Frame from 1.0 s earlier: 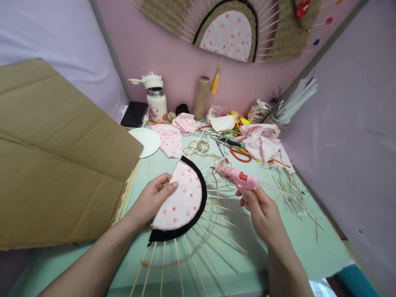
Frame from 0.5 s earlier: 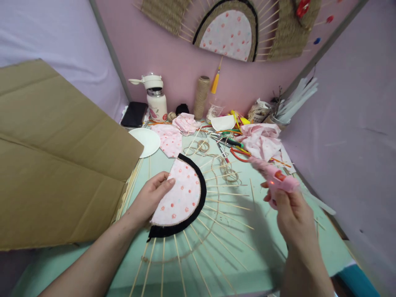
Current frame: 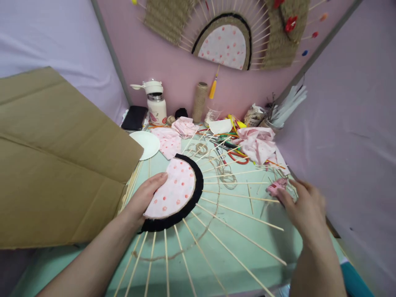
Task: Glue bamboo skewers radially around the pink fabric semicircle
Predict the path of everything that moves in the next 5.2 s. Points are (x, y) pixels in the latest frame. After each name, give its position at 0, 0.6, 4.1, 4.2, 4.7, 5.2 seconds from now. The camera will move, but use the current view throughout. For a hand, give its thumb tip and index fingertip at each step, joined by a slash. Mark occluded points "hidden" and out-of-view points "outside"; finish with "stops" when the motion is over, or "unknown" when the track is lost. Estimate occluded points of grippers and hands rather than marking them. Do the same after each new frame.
pink fabric semicircle fan with bamboo skewers: (183, 204) (184, 211) (178, 202) (178, 198) (184, 195) (182, 186)
loose jute twine: (226, 176) (224, 173) (223, 173) stops
right hand: (277, 185)/(279, 179) (226, 168)/(225, 170) (226, 174)/(232, 162) (221, 174)/(224, 168) (207, 194)/(198, 183) (215, 190)/(206, 180)

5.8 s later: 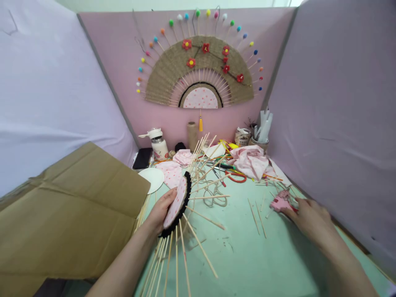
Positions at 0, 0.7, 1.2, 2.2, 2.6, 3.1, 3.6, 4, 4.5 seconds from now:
pink fabric semicircle fan with bamboo skewers: (178, 205) (175, 214) (183, 217) (186, 217) stops
pink hot glue gun: (279, 196) (271, 181) (242, 189) (241, 193) (240, 192) (239, 193) stops
left hand: (181, 191)/(183, 190) (183, 204)/(190, 197) (188, 203)/(194, 203) stops

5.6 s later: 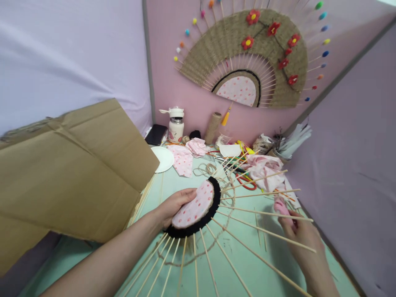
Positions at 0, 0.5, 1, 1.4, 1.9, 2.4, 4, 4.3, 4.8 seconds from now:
pink fabric semicircle fan with bamboo skewers: (196, 210) (199, 214) (201, 216) (202, 220) (202, 221) (204, 223) (203, 221) (203, 221) (200, 214)
pink hot glue gun: (283, 210) (289, 219) (294, 229) stops
loose jute twine: (225, 193) (225, 193) (236, 183) (252, 176) (247, 176) hidden hidden (231, 189) (232, 187)
left hand: (201, 193)/(204, 193) (202, 196)/(202, 193) (205, 199)/(204, 195) (206, 202)/(204, 198) (208, 204)/(206, 200) (208, 205)/(207, 200) (208, 204)/(205, 200) (210, 206)/(205, 201) (205, 197)/(204, 195)
right hand: (278, 213)/(279, 212) (259, 205)/(255, 192) (242, 178)/(243, 176) (260, 178)/(270, 164) (252, 176)/(255, 166) unknown

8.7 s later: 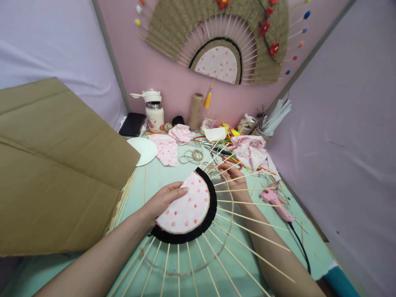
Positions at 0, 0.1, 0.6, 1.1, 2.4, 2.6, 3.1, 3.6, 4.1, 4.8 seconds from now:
pink hot glue gun: (274, 200) (274, 200) (274, 200) (274, 200) (276, 172) (263, 170) (258, 162) (235, 166) (233, 167) (232, 167)
loose jute twine: (217, 169) (215, 170) (214, 175) stops
left hand: (192, 191)/(193, 190) (191, 190)/(192, 191) (190, 190)/(192, 189) (188, 188)/(191, 183) (184, 187)/(187, 179) (185, 187)/(188, 181) (189, 189)/(188, 190) stops
right hand: (220, 169)/(219, 166) (215, 172)/(213, 165) (204, 188)/(199, 184) (209, 196)/(201, 190) (274, 174)/(262, 175) (264, 169)/(253, 172) (262, 165)/(254, 177) (240, 167)/(238, 181) stops

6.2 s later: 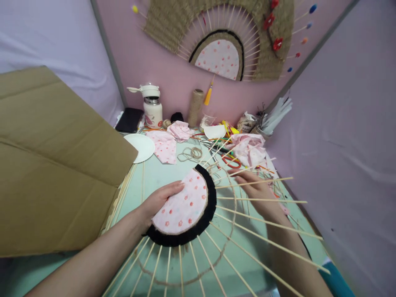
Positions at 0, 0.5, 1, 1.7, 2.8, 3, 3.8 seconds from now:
pink fabric semicircle fan with bamboo skewers: (186, 208) (190, 215) (190, 216) (189, 217) (184, 205) (184, 205) (183, 201)
pink hot glue gun: (279, 200) (279, 200) (279, 200) (279, 200) (279, 200) (279, 200) (291, 176)
left hand: (186, 187)/(192, 186) (193, 195)/(196, 191) (194, 196)/(197, 194) (195, 197)/(198, 194) (186, 188)/(190, 185) (186, 187)/(189, 185) (184, 179)/(186, 184)
right hand: (237, 177)/(232, 174) (209, 174)/(211, 179) (212, 172)/(214, 177) (216, 169)/(217, 175) (241, 165)/(242, 164) unknown

